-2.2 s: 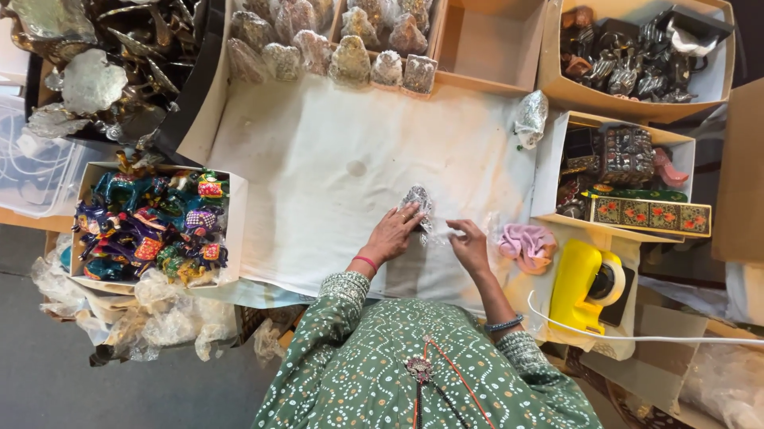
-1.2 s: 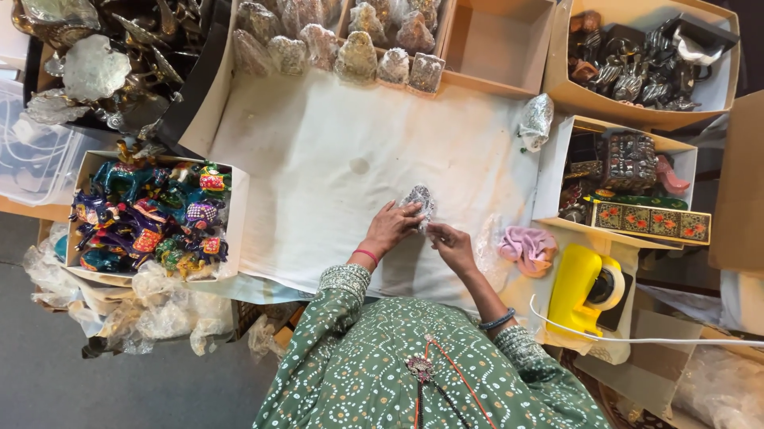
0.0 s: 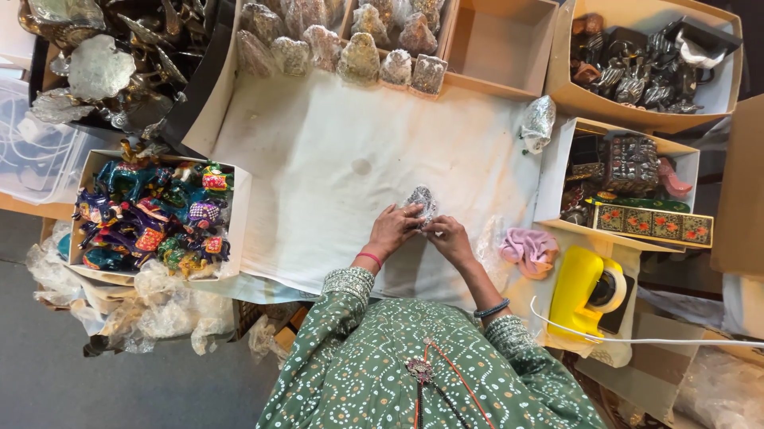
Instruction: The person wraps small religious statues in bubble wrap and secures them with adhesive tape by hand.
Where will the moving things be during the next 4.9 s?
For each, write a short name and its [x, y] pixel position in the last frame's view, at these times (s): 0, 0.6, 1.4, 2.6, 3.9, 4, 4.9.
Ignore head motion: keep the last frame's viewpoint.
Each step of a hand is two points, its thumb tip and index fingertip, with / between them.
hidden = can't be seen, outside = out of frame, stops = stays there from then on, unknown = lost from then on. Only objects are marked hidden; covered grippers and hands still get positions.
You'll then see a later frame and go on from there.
left hand: [418, 232]/[425, 218] [418, 232]/[423, 220] [398, 225]/[399, 213] [409, 227]/[403, 219] [409, 246]/[416, 220] stops
right hand: [425, 233]/[423, 227] [424, 224]/[429, 222] [419, 225]/[418, 212] [417, 228]/[418, 212] [423, 217]/[419, 210] [422, 217]/[419, 210] [425, 198]/[428, 184]

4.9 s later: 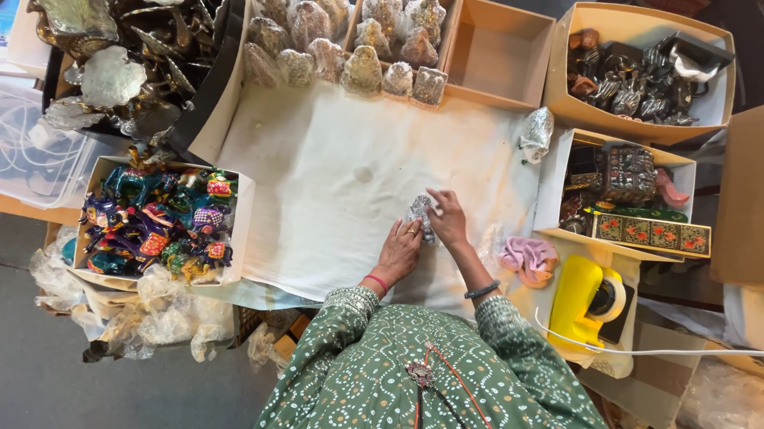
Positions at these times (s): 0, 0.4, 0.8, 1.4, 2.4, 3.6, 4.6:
right hand: [428, 205]/[431, 191] [423, 219]/[419, 210] [431, 206]/[425, 189] [423, 232]/[418, 214] [431, 210]/[425, 192] [428, 222]/[425, 200] [428, 225]/[427, 204]

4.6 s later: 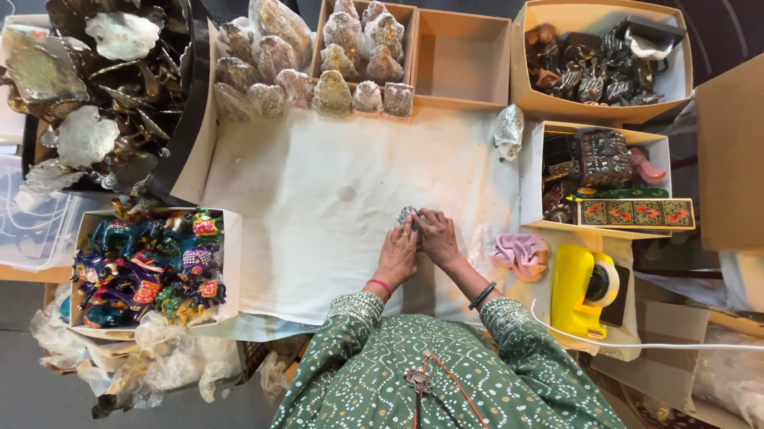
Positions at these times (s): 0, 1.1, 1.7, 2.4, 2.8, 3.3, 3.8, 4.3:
right hand: [416, 234]/[411, 213] [609, 326]/[610, 327] [595, 315]/[594, 314] [586, 338]/[578, 344] [587, 354]/[594, 361] [456, 288]/[461, 293] [413, 203]/[419, 216] [416, 210]/[424, 217]

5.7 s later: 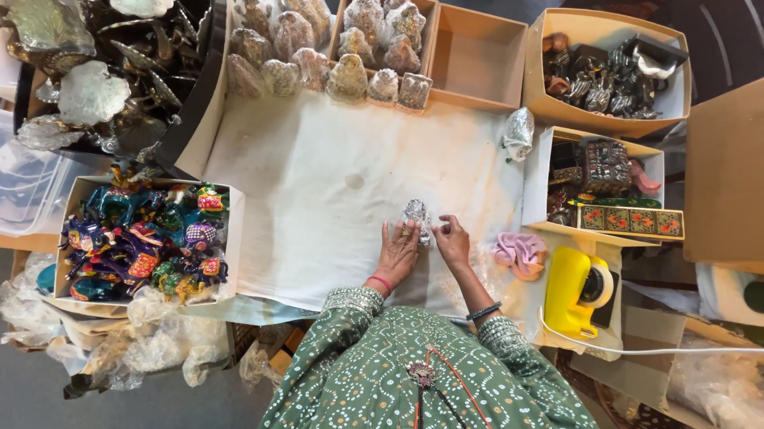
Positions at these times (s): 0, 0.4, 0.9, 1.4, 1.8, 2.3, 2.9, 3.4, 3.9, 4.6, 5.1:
left hand: [416, 253]/[418, 222] [414, 251]/[413, 225] [414, 255]/[414, 225] [411, 255]/[413, 227] [408, 258]/[415, 226] [399, 256]/[413, 229] [408, 257]/[419, 230] [408, 258]/[418, 231] [406, 258]/[417, 230] stops
right hand: [430, 227]/[441, 221] [429, 235]/[420, 223] [427, 233]/[417, 221] [421, 233]/[419, 222] [417, 228]/[419, 221] [452, 290]/[452, 282] [601, 333]/[603, 332] [591, 325]/[590, 327] [580, 346]/[575, 348] [484, 330]/[486, 331] [416, 227]/[420, 228]

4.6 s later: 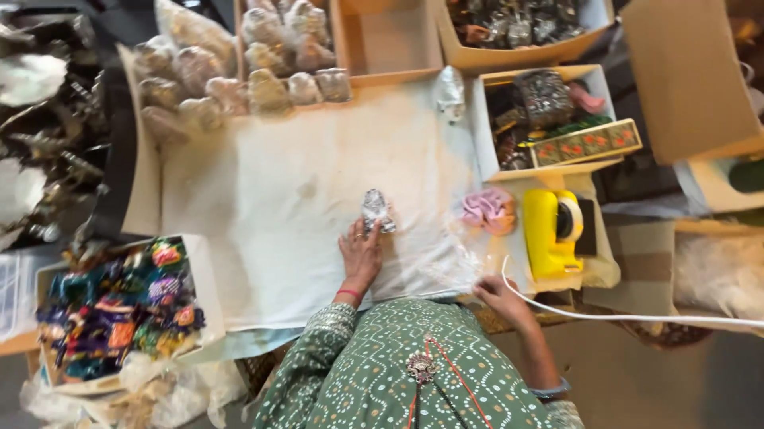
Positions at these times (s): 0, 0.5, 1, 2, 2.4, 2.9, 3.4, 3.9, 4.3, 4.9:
small silver statue in clear wrap: [376, 211] [375, 212] [374, 208] [376, 212] [378, 213] [377, 214] [370, 219] [360, 224] [369, 224] [367, 232]
left hand: [376, 246]/[376, 220] [375, 250]/[377, 221] [376, 250]/[377, 226] [375, 257]/[376, 226] [369, 246]/[363, 224] [374, 241]/[371, 227] [377, 236]/[362, 216] [351, 238]/[354, 232] [357, 241]/[361, 236] [351, 236]/[360, 237]
right hand: [474, 291]/[477, 291] [378, 214]/[383, 214] [375, 217]/[381, 214] [380, 221]/[399, 219] [390, 219]/[401, 214] [387, 228]/[397, 224] [374, 238]/[368, 230] [383, 231]/[380, 227] [377, 238]/[376, 233] [377, 240]/[377, 233]

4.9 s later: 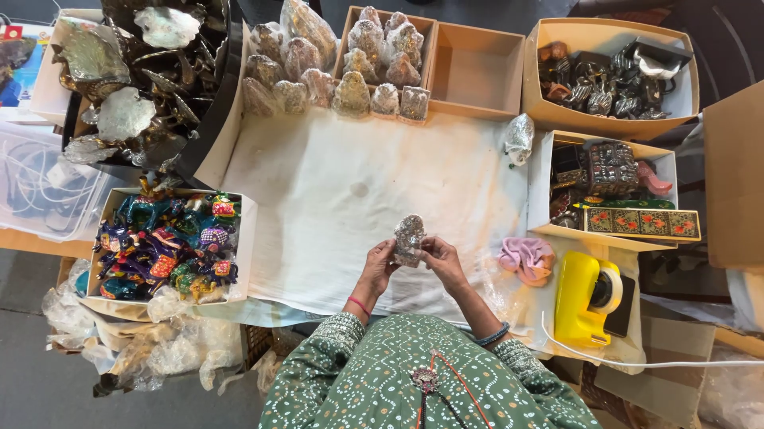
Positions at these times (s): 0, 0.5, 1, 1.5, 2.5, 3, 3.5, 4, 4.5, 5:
small silver statue in clear wrap: [408, 241] [407, 242] [405, 246] [396, 239] [423, 199] [425, 203] [370, 146] [325, 105] stops
left hand: [393, 240]/[400, 243] [389, 241]/[396, 240] [388, 246]/[395, 246] [379, 236]/[385, 238] [367, 383]/[471, 360] [340, 382]/[454, 334] unknown
right hand: [417, 250]/[417, 244] [415, 250]/[414, 248] [412, 234]/[417, 224] [403, 233]/[405, 235] [431, 198]/[435, 195] [430, 201]/[435, 197] [377, 144]/[385, 149] [332, 102]/[333, 102] [333, 103]/[335, 93] [338, 110]/[335, 87]

